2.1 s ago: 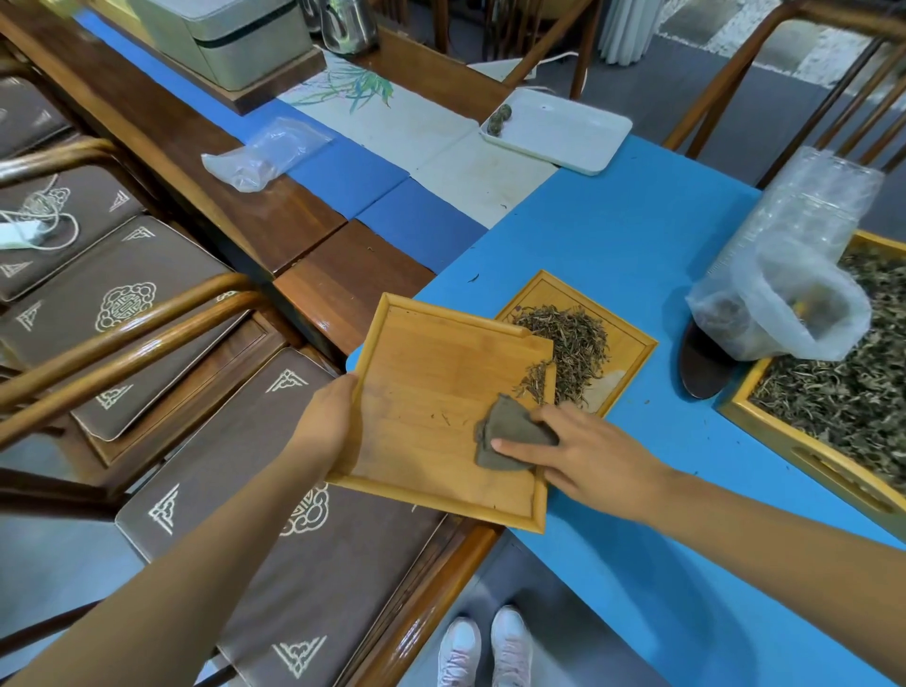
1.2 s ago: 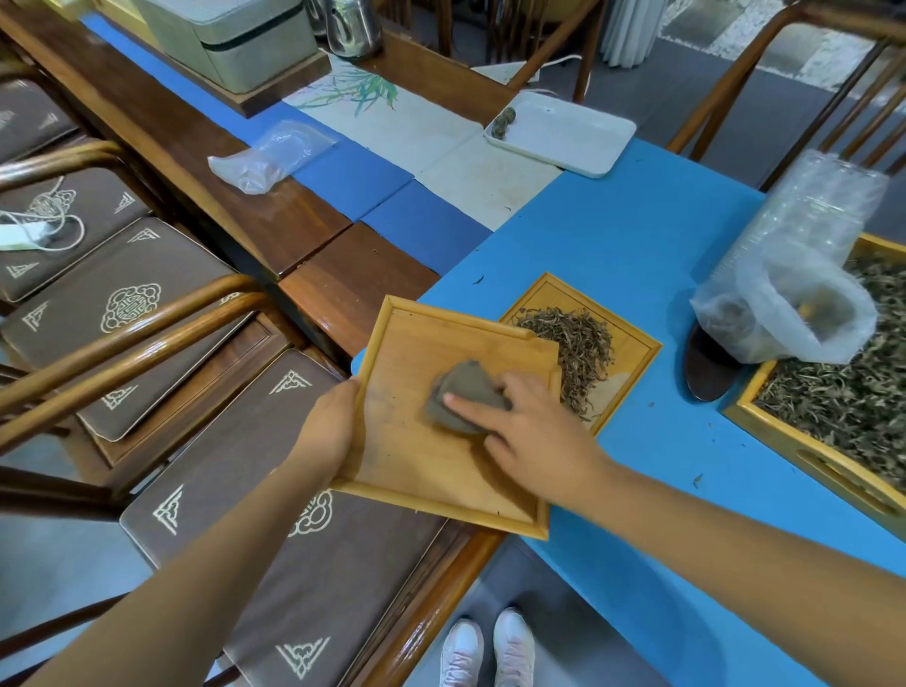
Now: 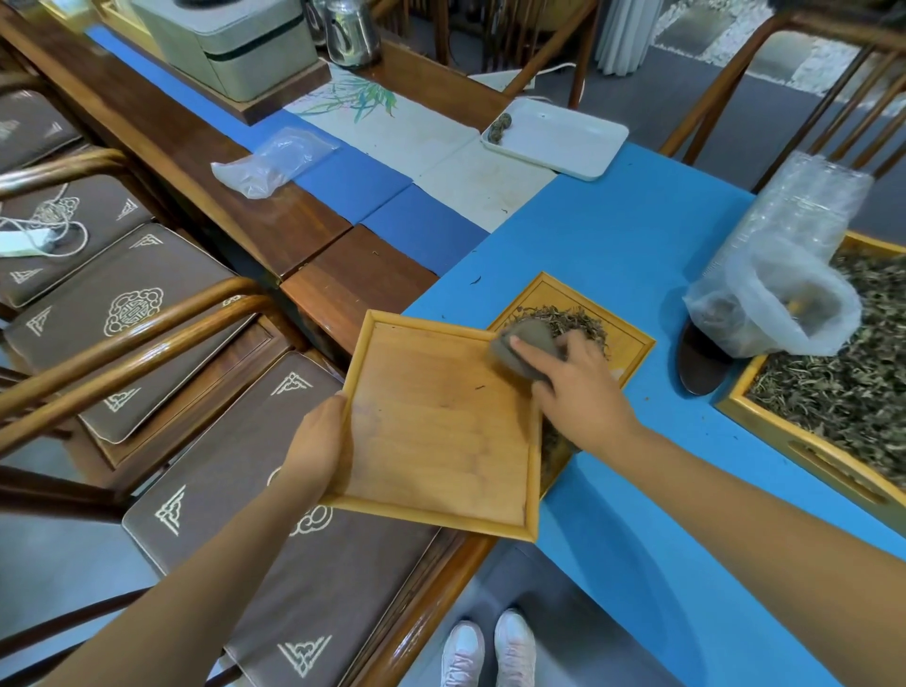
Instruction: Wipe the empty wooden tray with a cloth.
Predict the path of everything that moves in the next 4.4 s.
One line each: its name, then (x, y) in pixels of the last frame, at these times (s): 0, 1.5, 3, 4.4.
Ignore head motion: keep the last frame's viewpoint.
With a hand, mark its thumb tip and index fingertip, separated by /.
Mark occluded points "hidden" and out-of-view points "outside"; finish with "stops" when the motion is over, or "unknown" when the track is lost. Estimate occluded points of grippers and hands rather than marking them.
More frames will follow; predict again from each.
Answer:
square wooden tray: (439, 424) (523, 407) (711, 539) (710, 540)
gray-brown cloth: (527, 350) (720, 407) outside outside
left hand: (334, 393)/(358, 404) (417, 369)/(430, 393) (664, 466)/(652, 477) (670, 471)/(658, 464)
right hand: (535, 372)/(513, 330) (677, 394)/(677, 339) outside outside

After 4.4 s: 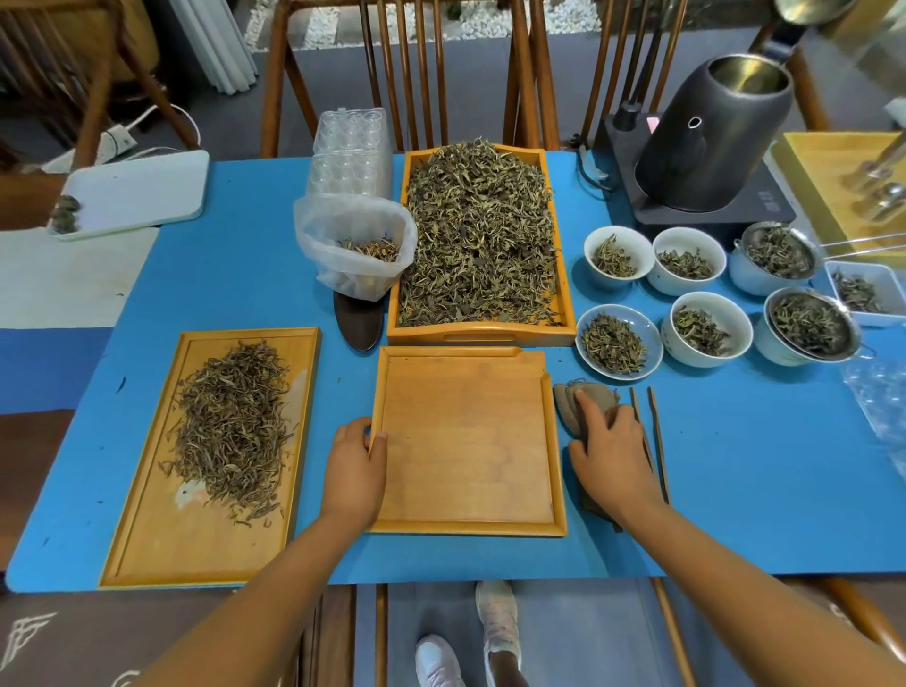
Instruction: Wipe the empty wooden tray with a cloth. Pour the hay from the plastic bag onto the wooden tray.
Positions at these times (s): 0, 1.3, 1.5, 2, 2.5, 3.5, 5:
gray-brown cloth: (586, 432) (597, 458) stops
translucent plastic bag with rolled rim: (355, 245) (355, 245) (355, 245) (354, 239) (346, 233) (395, 288) (449, 421)
small batch of brown hay: (372, 251) (372, 251) (372, 251) (371, 254) (367, 250) (419, 334) (459, 412)
left hand: (378, 427)/(375, 425) (315, 313)/(293, 299) (331, 299)/(299, 270) (366, 293)/(332, 248) (362, 267)/(347, 257) (395, 322)/(371, 307) (407, 423)/(407, 450)
right hand: (577, 434)/(585, 387) (434, 295)/(446, 268) (400, 295)/(413, 277) (380, 273)/(395, 254) (390, 250)/(386, 260) (447, 285)/(443, 300) (509, 393)/(505, 412)

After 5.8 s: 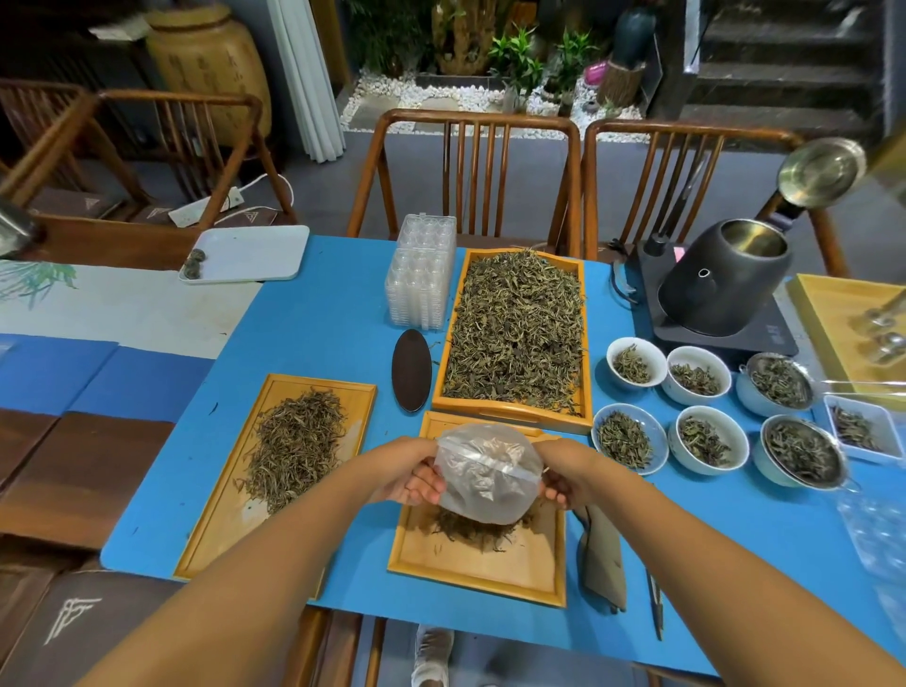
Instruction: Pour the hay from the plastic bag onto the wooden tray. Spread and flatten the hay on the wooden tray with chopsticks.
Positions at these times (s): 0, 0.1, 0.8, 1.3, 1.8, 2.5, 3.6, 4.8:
translucent plastic bag with rolled rim: (488, 472) (490, 470) (477, 432) (434, 368) (423, 337) (412, 339) stops
small batch of brown hay: (478, 524) (478, 525) (480, 496) stops
dark wooden chopstick tongs: (654, 591) (654, 591) (654, 591) (654, 591) (654, 591) (654, 591) (654, 591) (642, 532)
left hand: (442, 460)/(445, 476) (443, 458)/(445, 473) (443, 424)/(445, 442) (397, 386)/(390, 386) (385, 332)/(386, 340) (384, 329)/(385, 339) (406, 484)/(402, 473) (406, 494)/(407, 482)
right hand: (527, 459)/(530, 478) (527, 454)/(531, 473) (522, 422)/(521, 434) (473, 366)/(477, 362) (456, 342)/(456, 336) (466, 340)/(469, 335) (645, 510)/(664, 503) (629, 528)/(649, 519)

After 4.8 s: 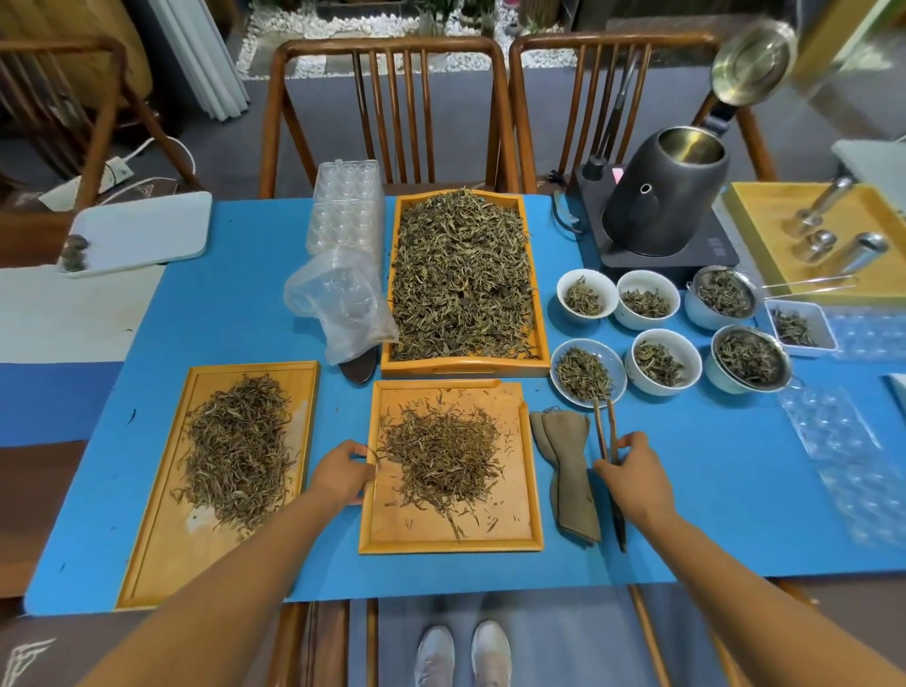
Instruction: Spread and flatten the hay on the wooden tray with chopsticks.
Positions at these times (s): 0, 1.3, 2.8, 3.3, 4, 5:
dark wooden chopstick tongs: (610, 465) (460, 480) (434, 442) (426, 425) (439, 462) (464, 521)
left hand: (367, 471)/(367, 457) (372, 477)/(369, 479) stops
right hand: (597, 462)/(615, 449) (476, 499)/(475, 468) (445, 459)/(449, 434) (439, 433)/(442, 410) (450, 469)/(443, 443) (482, 540)/(473, 509)

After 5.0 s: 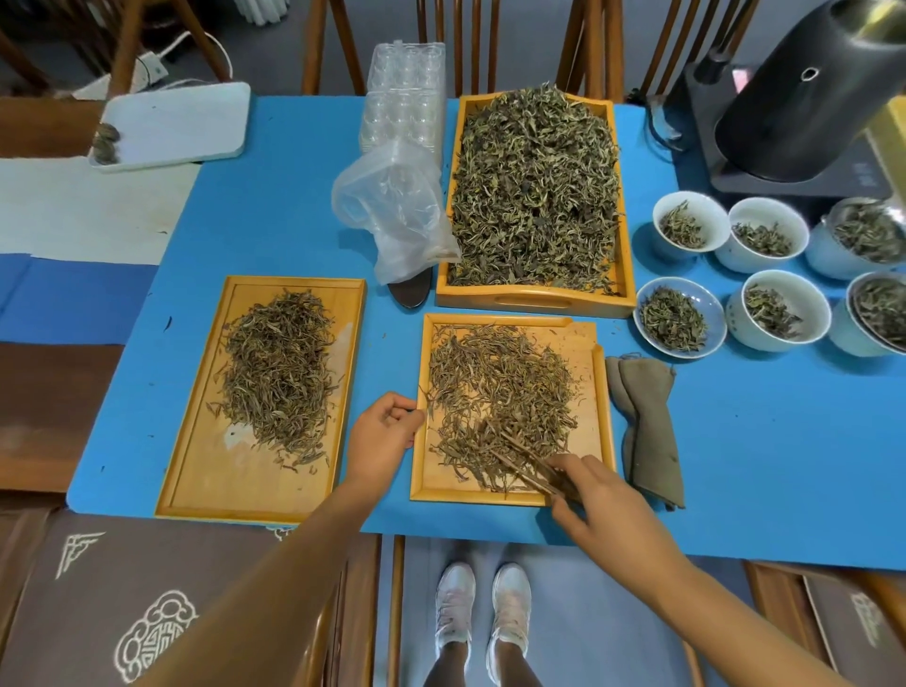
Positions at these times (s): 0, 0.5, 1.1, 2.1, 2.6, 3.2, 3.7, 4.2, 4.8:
dark wooden chopstick tongs: (532, 469) (508, 478) (536, 481) (551, 484) (605, 504) (514, 468) (556, 439) (564, 420) (600, 426)
right hand: (548, 492)/(537, 457) (523, 491)/(513, 456) (557, 498)/(546, 466) (571, 504)/(560, 468) (618, 531)/(608, 493) (534, 480)/(526, 450) (568, 461)/(565, 430) (576, 438)/(577, 409) (616, 446)/(616, 418)

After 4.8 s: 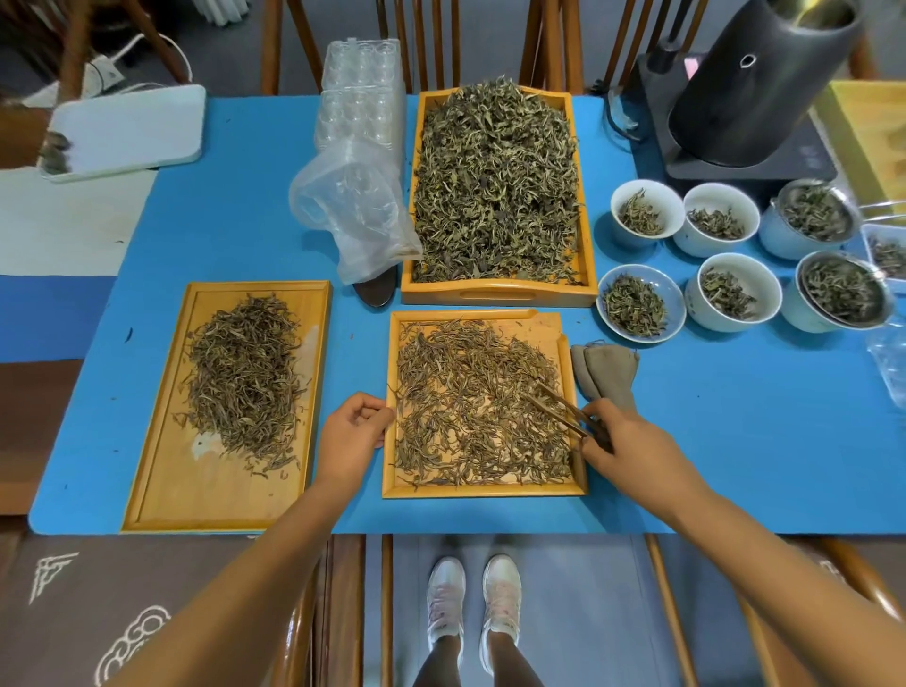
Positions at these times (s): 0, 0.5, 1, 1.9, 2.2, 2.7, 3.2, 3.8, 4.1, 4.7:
dark wooden chopstick tongs: (566, 414) (575, 414) (542, 375) (522, 364) (539, 374) (492, 391) (462, 371) (497, 372) (501, 353) (634, 328)
right hand: (581, 432)/(581, 405) (587, 434)/(585, 406) (556, 392)/(558, 367) (532, 381)/(535, 361) (547, 391)/(553, 370) (504, 405)/(505, 383) (477, 385)/(480, 362) (510, 389)/(514, 374) (511, 374)/(516, 357) (631, 354)/(646, 345)

